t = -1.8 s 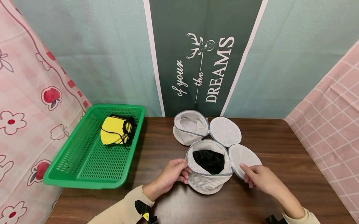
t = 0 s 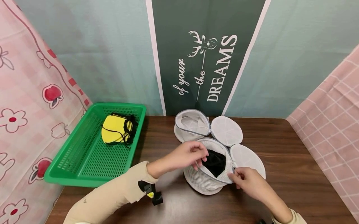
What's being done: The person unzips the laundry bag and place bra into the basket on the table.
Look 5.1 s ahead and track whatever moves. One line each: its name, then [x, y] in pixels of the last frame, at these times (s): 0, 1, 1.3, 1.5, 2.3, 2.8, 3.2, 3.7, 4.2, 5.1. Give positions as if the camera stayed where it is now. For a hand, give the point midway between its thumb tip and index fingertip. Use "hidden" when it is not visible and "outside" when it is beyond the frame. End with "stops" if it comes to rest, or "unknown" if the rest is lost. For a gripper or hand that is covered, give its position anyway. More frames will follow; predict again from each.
black bra: [214, 163] [217, 165] [217, 165] [218, 165] [215, 165] [214, 166] [214, 167] [214, 164] [214, 161] [217, 152]
left hand: [211, 157] [221, 159] [223, 160] [223, 162] [220, 162] [217, 162] [219, 158] [220, 157] [221, 151] [224, 132]

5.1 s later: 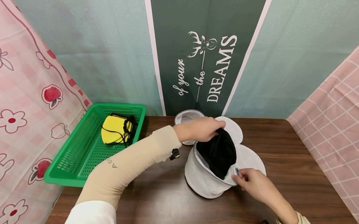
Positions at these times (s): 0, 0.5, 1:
black bra: [217, 153] [214, 137] [191, 123]
left hand: [224, 133] [215, 116] [191, 102]

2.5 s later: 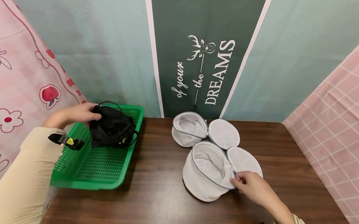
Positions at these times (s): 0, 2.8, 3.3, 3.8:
black bra: [112, 128] [102, 161] stops
left hand: [104, 115] [88, 160] [90, 149] unknown

